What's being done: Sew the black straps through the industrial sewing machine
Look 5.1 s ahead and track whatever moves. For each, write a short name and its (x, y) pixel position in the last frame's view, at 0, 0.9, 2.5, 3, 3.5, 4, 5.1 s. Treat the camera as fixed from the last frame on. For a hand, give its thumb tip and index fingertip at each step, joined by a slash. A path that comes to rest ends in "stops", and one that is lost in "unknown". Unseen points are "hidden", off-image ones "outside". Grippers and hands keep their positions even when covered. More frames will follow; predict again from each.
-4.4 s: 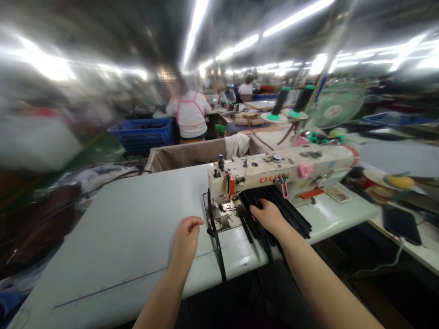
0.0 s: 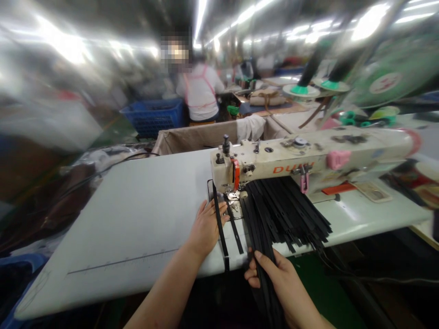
bunch of black straps: (262, 247) (262, 250) (256, 239) (256, 241) (259, 247) (263, 253) (260, 251)
black strap: hidden (245, 235) (235, 226) (234, 225) (236, 235) (233, 222) hidden
right hand: (253, 247)/(251, 253) (252, 258)/(255, 265) (240, 245)/(248, 248) (240, 244)/(247, 248) (248, 247)/(249, 255) (251, 261)/(254, 263) (248, 259)/(251, 259)

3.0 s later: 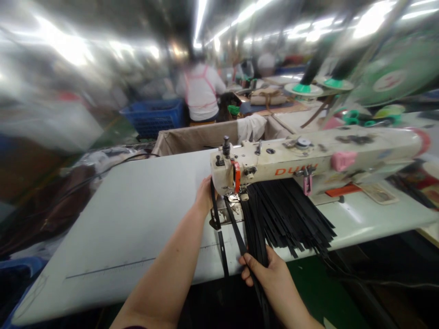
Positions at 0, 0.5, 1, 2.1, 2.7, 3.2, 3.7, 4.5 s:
bunch of black straps: (257, 245) (261, 251) (264, 257) (262, 256) (259, 252) (256, 245) (256, 244) (259, 254)
black strap: (235, 228) (237, 238) (233, 224) hidden hidden hidden hidden hidden
black strap: hidden hidden hidden (242, 238) (238, 237) (237, 230) (235, 228) (236, 235)
left hand: (221, 184)/(223, 184) (226, 216)/(230, 208) (225, 216)/(230, 207) (227, 215)/(230, 205) (219, 193)/(223, 187) (226, 186)/(225, 180) (223, 186)/(225, 183) (226, 216)/(231, 207)
right hand: (241, 249)/(248, 252) (249, 252)/(250, 260) (253, 267)/(255, 267) (250, 264)/(252, 264) (244, 262)/(249, 260) (241, 250)/(247, 250) (240, 248)/(247, 250) (251, 261)/(250, 263)

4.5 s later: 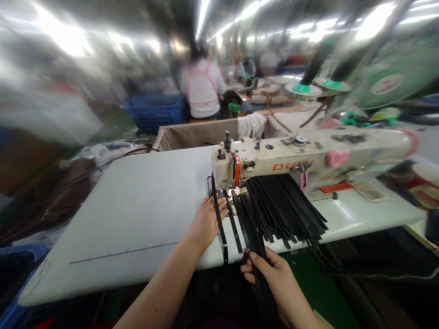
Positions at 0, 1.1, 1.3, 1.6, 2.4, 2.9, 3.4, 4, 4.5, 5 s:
black strap: hidden hidden hidden (241, 232) (235, 224) (234, 222) (234, 221) (235, 225) (230, 209) hidden
left hand: (224, 209)/(230, 201) (226, 209)/(230, 201) (227, 209)/(230, 200) (226, 208)/(229, 198) (225, 182)/(226, 177) (222, 182)/(224, 179) unknown
right hand: (247, 249)/(247, 252) (251, 251)/(254, 255) (247, 252)/(253, 256) (245, 252)/(252, 257) (238, 244)/(247, 247) (238, 240)/(246, 244) (239, 240)/(246, 244) (249, 249)/(249, 253) stops

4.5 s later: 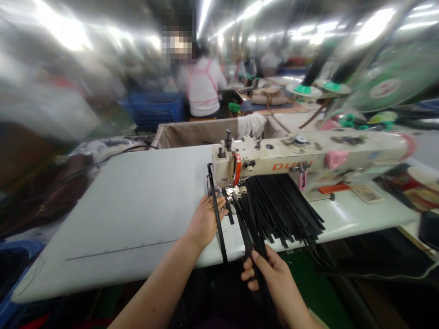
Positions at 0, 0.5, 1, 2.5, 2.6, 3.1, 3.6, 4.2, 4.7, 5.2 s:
black strap: hidden (242, 231) (241, 230) (234, 222) (233, 221) (233, 229) (230, 215) hidden hidden hidden
black strap: hidden hidden hidden hidden hidden hidden hidden hidden (236, 236) (233, 227)
right hand: (249, 247)/(250, 253) (247, 249)/(248, 249) (245, 250)/(248, 248) (240, 241)/(246, 247) (241, 242)/(246, 246) (252, 243)/(246, 252) (250, 254)/(250, 258) (253, 251)/(251, 259) (246, 254)/(248, 259) (238, 242)/(243, 247)

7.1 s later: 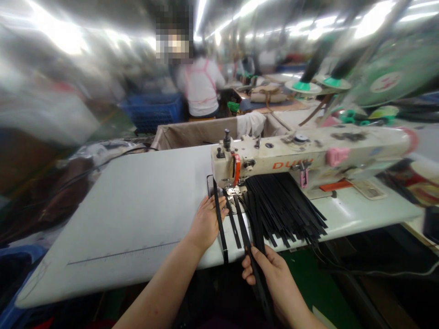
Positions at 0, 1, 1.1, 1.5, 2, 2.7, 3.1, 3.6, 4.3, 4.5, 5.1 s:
black strap: hidden (243, 231) (243, 231) (241, 230) (238, 230) (235, 222) (234, 222) (235, 224) (231, 217) (230, 211) hidden
left hand: (225, 208)/(230, 200) (226, 208)/(230, 200) (227, 209)/(230, 200) (226, 207)/(228, 197) (219, 196)/(224, 192) (224, 179)/(225, 175) (224, 180)/(224, 175) (220, 190)/(223, 190) (224, 205)/(229, 200) stops
right hand: (249, 242)/(248, 251) (248, 249)/(247, 253) (247, 250)/(247, 254) (248, 251)/(247, 253) (244, 249)/(246, 245) (240, 238)/(242, 237) (239, 236)/(242, 237) (241, 240)/(242, 240) (252, 250)/(249, 257) (255, 247)/(249, 256) unknown

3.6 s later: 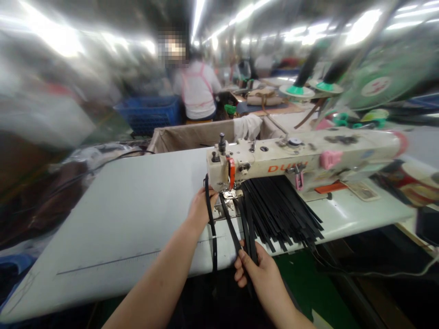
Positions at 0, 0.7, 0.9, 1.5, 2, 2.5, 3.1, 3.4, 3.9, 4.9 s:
bunch of black straps: (250, 243) (252, 248) (250, 250) (250, 251) (250, 253) (246, 246) (245, 240) (245, 240) (246, 242) (249, 250)
black strap: (231, 228) (227, 221) (227, 215) hidden hidden hidden hidden hidden hidden hidden
black strap: hidden hidden hidden hidden (236, 236) (232, 231) (231, 226) (230, 224) (231, 226) (225, 210)
left hand: (217, 193)/(220, 194) (221, 209)/(226, 203) (221, 208)/(226, 204) (221, 209)/(225, 203) (220, 208)/(224, 201) (216, 188)/(220, 184) (218, 184)/(221, 181) (218, 183)/(220, 180) (218, 199)/(222, 200) (220, 209)/(225, 204)
right hand: (237, 244)/(239, 244) (249, 254)/(246, 262) (251, 252)/(246, 260) unknown

